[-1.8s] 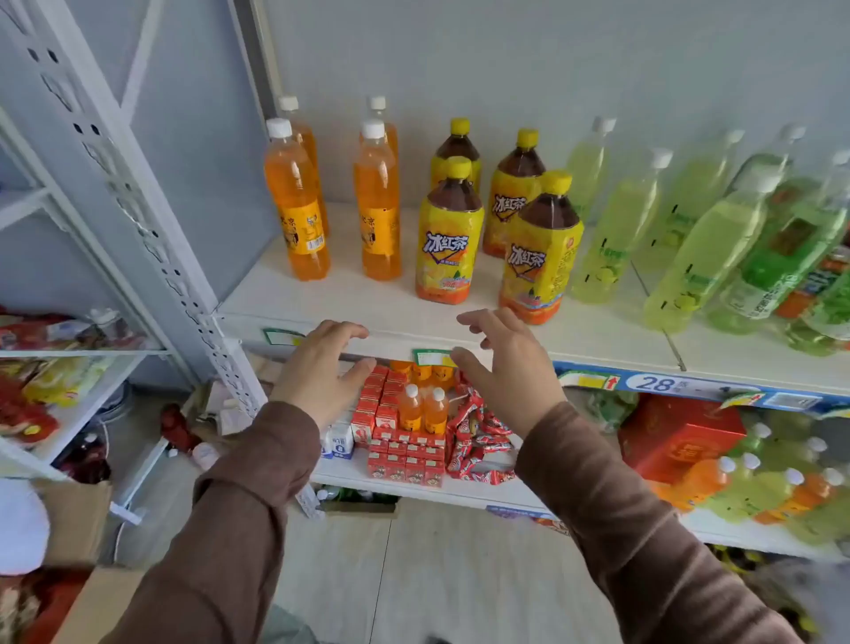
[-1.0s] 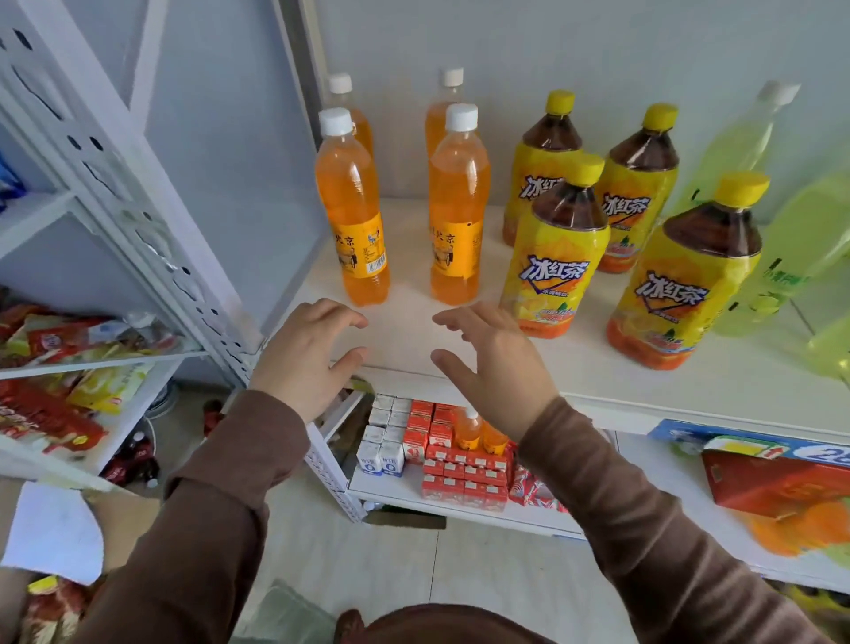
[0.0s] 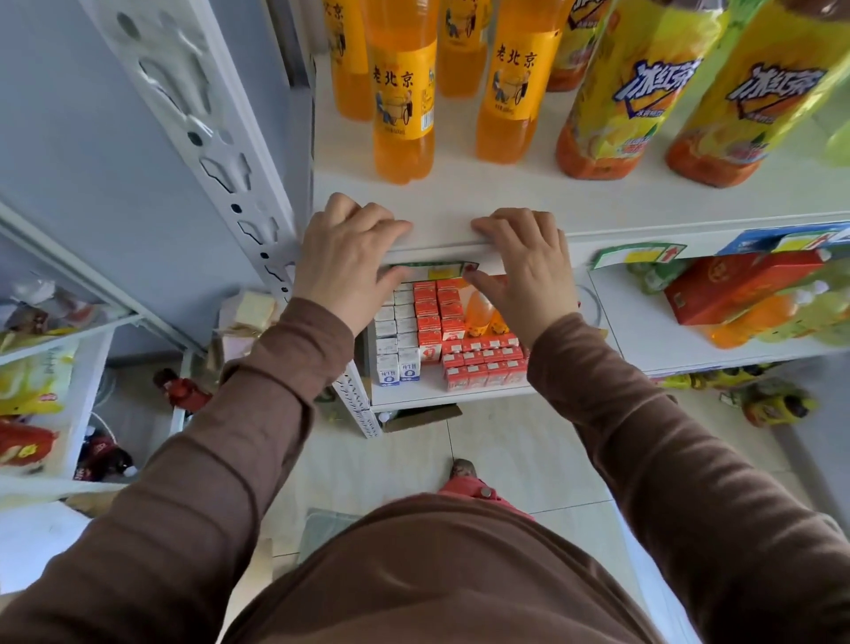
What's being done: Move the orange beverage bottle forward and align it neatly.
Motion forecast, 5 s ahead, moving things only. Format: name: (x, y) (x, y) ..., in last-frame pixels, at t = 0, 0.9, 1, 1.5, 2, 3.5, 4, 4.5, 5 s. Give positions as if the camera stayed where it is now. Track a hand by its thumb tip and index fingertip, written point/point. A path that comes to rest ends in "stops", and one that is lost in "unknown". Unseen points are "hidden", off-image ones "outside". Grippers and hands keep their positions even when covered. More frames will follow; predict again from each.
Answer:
orange soda bottle: (402, 66) (402, 66) (402, 66) (397, 39) (394, 61) (383, 94) stops
orange soda bottle: (521, 60) (521, 60) (521, 60) (523, 23) (511, 43) (472, 72) stops
orange soda bottle: (345, 40) (345, 40) (345, 40) (345, 40) (345, 40) (345, 40) (345, 40) outside outside
orange soda bottle: (462, 29) (462, 29) (462, 29) (462, 29) (462, 29) (462, 29) (462, 29) outside outside
left hand: (409, 268)/(399, 228) (414, 184)/(376, 107) (419, 156)/(360, 61) (433, 48)/outside outside outside outside outside outside
right hand: (470, 272)/(483, 228) (502, 177)/(548, 122) (503, 158)/(567, 96) (490, 104)/(542, 22) (490, 88)/(496, 54) outside outside outside outside

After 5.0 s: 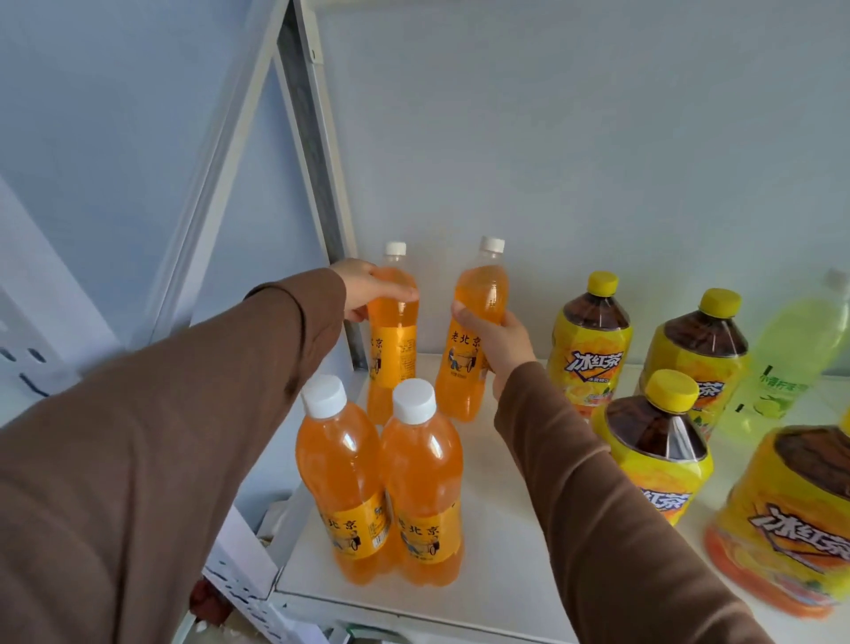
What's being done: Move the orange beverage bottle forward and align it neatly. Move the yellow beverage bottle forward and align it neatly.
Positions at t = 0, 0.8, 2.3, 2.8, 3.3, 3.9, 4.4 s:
orange soda bottle: (393, 332) (379, 331) (441, 379) stops
orange soda bottle: (473, 332) (446, 339) (425, 342) stops
left hand: (423, 299)/(396, 289) (407, 308)/(384, 281) (379, 312)/(356, 237) (511, 365)/(508, 247) outside/(648, 545) outside/(595, 617) outside/(592, 618)
right hand: (455, 305)/(467, 308) (417, 339)/(446, 318) (459, 353)/(490, 299) (650, 386)/(669, 275) outside/(831, 574) outside/(721, 641) outside

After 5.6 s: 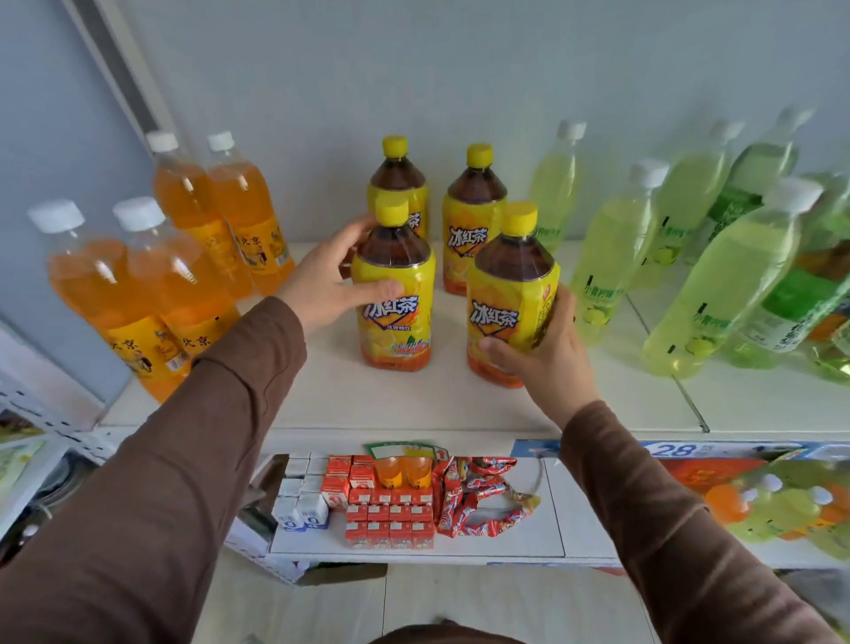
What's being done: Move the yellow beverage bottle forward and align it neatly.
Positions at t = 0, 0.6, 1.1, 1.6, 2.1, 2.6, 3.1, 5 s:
yellow iced tea bottle: (394, 289) (384, 303) (366, 298) (359, 319) (356, 328) stops
yellow iced tea bottle: (511, 300) (492, 304) (470, 305) (452, 320) stops
yellow iced tea bottle: (397, 189) (397, 189) (397, 189) (397, 189) (397, 189) (397, 189) (400, 205) (378, 209)
yellow iced tea bottle: (474, 219) (474, 219) (474, 219) (474, 219) (474, 219) (474, 219) (474, 217) (435, 228)
left hand: (406, 286)/(392, 221) (400, 236)/(403, 223) (374, 266)/(364, 227) (369, 315)/(361, 248) (324, 241)/(352, 198) (391, 199)/(374, 150) (398, 216)/(403, 190) (370, 227)/(341, 189)
right hand: (482, 343)/(536, 285) (490, 320)/(492, 295) (467, 350)/(482, 286) (445, 374)/(462, 292) (500, 290)/(494, 234) (474, 231)/(515, 189) (458, 231)/(482, 202) (433, 226)/(473, 184)

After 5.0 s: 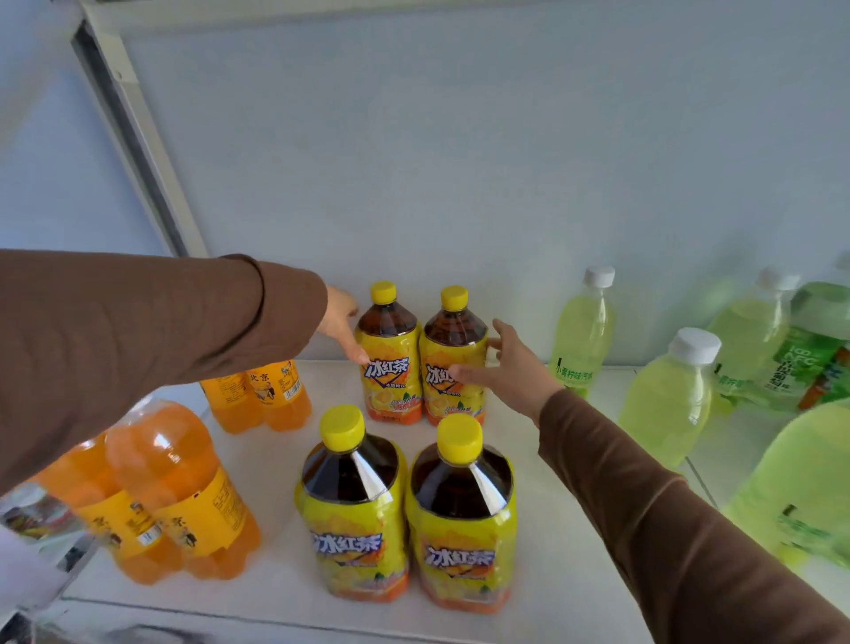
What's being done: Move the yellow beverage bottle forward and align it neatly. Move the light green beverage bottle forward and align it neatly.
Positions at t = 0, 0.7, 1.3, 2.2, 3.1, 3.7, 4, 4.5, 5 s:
yellow iced tea bottle: (454, 356) (507, 376) stops
light green lime soda bottle: (668, 405) (668, 405) (668, 405) (668, 405) (668, 405) (658, 438) (647, 476) (657, 475) (671, 499)
light green lime soda bottle: (801, 485) (801, 485) (801, 485) (801, 485) (801, 485) (791, 468) (814, 496) (785, 479) (741, 493)
left hand: (380, 377)/(356, 324) (485, 548)/(489, 447) outside outside/(579, 629) (681, 472)/(613, 385) (725, 443)/(658, 355) (705, 420)/(652, 393) (719, 480)/(653, 390) (721, 530)/(667, 420)
right hand: (449, 372)/(494, 320) (649, 590)/(643, 488) outside outside/(705, 641) (762, 561)/(822, 491) (760, 542)/(762, 486) (809, 534)/(753, 495) (755, 558)/(754, 493) (699, 575)/(717, 492)

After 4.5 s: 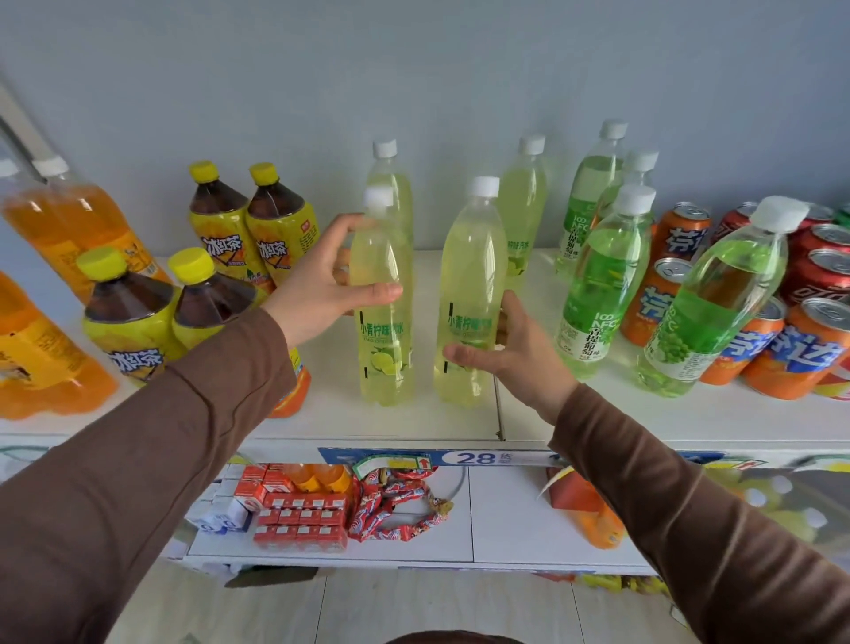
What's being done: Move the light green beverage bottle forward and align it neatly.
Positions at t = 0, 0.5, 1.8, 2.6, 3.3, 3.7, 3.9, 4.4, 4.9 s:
light green lime soda bottle: (381, 299) (379, 310) (375, 330) stops
light green lime soda bottle: (470, 295) (444, 309) stops
light green lime soda bottle: (390, 186) (390, 186) (390, 186) (388, 204) (381, 202) (392, 206) (391, 216) (389, 218) (397, 200)
light green lime soda bottle: (521, 210) (521, 210) (521, 210) (495, 203) (453, 197) (435, 186) (430, 196) (426, 196) (433, 189)
left hand: (402, 291)/(383, 233) (394, 323)/(377, 251) (362, 227)/(361, 187) (402, 207)/(407, 173) (406, 154)/(396, 163) (410, 192)/(408, 161) (405, 208)/(401, 164) (401, 207)/(396, 175) (364, 200)/(354, 161)
right hand: (444, 352)/(477, 317) (417, 371)/(450, 318) (488, 249)/(534, 203) (476, 205)/(509, 199) (441, 171)/(465, 191) (411, 204)/(455, 192) (407, 215)/(451, 199) (402, 219)/(449, 196) (440, 234)/(469, 203)

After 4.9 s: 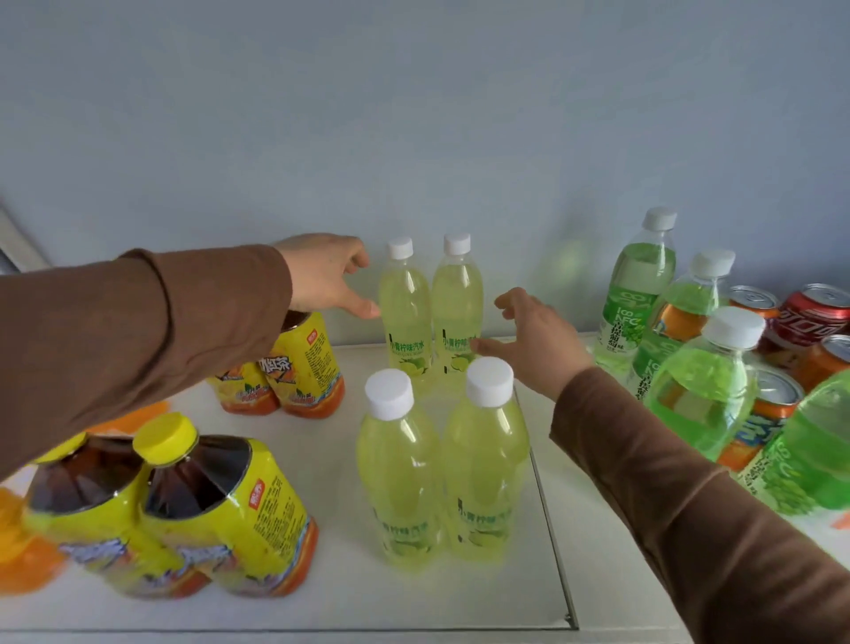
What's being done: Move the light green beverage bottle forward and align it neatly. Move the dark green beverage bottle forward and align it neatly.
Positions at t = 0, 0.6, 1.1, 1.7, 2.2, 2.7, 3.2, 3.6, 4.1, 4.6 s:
left hand: (381, 313)/(367, 265) (452, 399)/(441, 278) outside outside/(607, 597) outside/(603, 587) outside/(604, 588) outside/(604, 590) outside/(601, 583) outside/(620, 584) (724, 525)/(673, 432)
right hand: (469, 343)/(499, 303) (629, 412)/(651, 332) outside outside/(705, 612) outside/(700, 604) outside/(697, 607) outside/(696, 608) outside/(701, 605) outside/(762, 610) outside

